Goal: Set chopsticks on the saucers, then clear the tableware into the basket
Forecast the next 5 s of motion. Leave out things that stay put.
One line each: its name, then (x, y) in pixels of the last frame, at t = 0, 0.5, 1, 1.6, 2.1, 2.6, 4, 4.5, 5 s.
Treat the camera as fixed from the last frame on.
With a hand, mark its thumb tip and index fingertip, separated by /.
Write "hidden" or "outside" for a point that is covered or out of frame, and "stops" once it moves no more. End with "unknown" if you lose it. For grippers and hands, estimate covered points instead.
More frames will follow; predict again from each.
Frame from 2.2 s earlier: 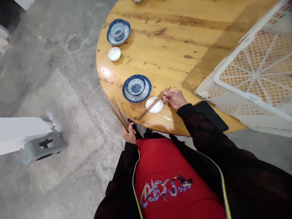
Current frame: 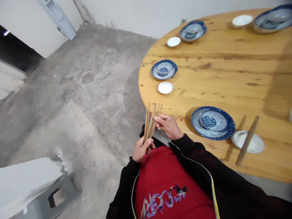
pair of wooden chopsticks: (154, 120) (154, 100) (164, 91) (161, 90) (162, 89) (165, 87) stops
pair of wooden chopsticks: hidden hidden hidden hidden hidden hidden hidden (149, 69) (123, 61)
bunch of wooden chopsticks: (148, 123) (139, 94) (141, 85) (143, 84) (144, 82) (143, 83) (136, 76) (142, 69) (122, 61)
left hand: (152, 137)/(152, 141) (143, 102)/(140, 109) (146, 92)/(143, 98) (141, 91)/(140, 97) (144, 90)/(142, 96) (146, 90)/(146, 95) (141, 83)/(140, 88) (139, 77)/(141, 87) (117, 67)/(119, 77)
right hand: (153, 117)/(157, 123) (161, 86)/(162, 94) (171, 80)/(169, 88) (166, 78)/(166, 85) (169, 79)/(170, 87) (176, 77)/(179, 82) (185, 79)/(185, 85) (146, 65)/(145, 75) (119, 54)/(123, 63)

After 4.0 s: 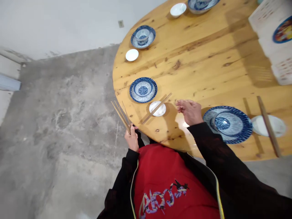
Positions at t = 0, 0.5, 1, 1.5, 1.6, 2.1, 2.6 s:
pair of wooden chopsticks: hidden (136, 113) (101, 113) (103, 99) (105, 91) (113, 67) (120, 62)
bunch of wooden chopsticks: (122, 117) (127, 113) (98, 112) (92, 99) (91, 92) (97, 64) (108, 55)
left hand: (133, 124)/(134, 125) (132, 129)/(138, 132) (97, 125)/(105, 130) (91, 109)/(98, 112) (91, 101)/(97, 105) (98, 71)/(100, 79) (105, 62)/(106, 70)
right hand: (176, 99)/(178, 103) (132, 114)/(135, 119) (91, 113)/(100, 116) (95, 93)/(102, 98) (99, 85)/(105, 91) (108, 57)/(111, 65) (122, 52)/(124, 60)

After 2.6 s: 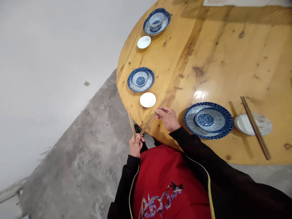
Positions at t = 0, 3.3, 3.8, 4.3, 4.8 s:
pair of wooden chopsticks: (152, 118) (149, 98) stops
bunch of wooden chopsticks: (131, 123) hidden (125, 108) (116, 110) (98, 110)
right hand: (154, 109)/(159, 112) (163, 87)/(163, 91) (141, 107)/(142, 110) (109, 113)/(113, 116) (89, 109)/(96, 112)

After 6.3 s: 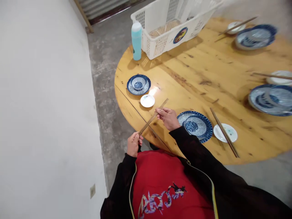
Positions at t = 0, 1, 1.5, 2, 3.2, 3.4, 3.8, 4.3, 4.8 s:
bunch of wooden chopsticks: (153, 117) (148, 100) (148, 99) (148, 100) (150, 97) stops
left hand: (141, 132)/(142, 133) (137, 108)/(138, 111) (136, 108)/(138, 109) (137, 108)/(138, 111) (141, 109)/(138, 107) (143, 108)/(139, 107) stops
right hand: (155, 109)/(156, 112) (156, 87)/(160, 89) (156, 89)/(159, 90) (154, 88)/(158, 90) (153, 122)/(154, 125) stops

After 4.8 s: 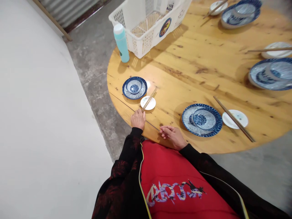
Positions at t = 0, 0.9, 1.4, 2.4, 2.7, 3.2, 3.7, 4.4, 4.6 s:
left hand: (144, 112)/(140, 112) (128, 138)/(131, 137) (136, 135)/(140, 136) (165, 149)/(165, 148) (163, 150)/(163, 148) (137, 126)/(139, 125) (126, 103)/(128, 104) (129, 89)/(130, 92) (128, 89)/(129, 91)
right hand: (160, 128)/(160, 129) (157, 133)/(159, 134) (158, 140)/(156, 139) (209, 164)/(202, 159) (210, 168)/(202, 161) (197, 153)/(191, 149) (175, 142)/(174, 141) (169, 135)/(168, 136) (172, 134)/(170, 135)

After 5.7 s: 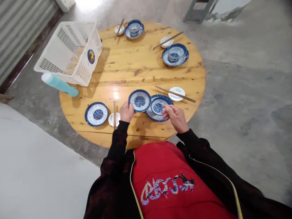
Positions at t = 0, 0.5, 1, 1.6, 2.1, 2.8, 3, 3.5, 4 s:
blue patterned bowl: (140, 101) (161, 104) (160, 105) (159, 106) (164, 99) (189, 39) (185, 39) (178, 48) (177, 49)
blue patterned bowl: (159, 106) (159, 106) (159, 106) (158, 108) (163, 102) (187, 45) (183, 45) (177, 52) (176, 53)
right hand: (164, 106)/(162, 109) (169, 106)/(168, 106) (168, 105)/(168, 100) (167, 106)/(165, 110) (170, 100)/(170, 103) (194, 43)/(193, 47) (190, 42)/(190, 47) (182, 47)/(178, 48) (181, 49)/(181, 53)

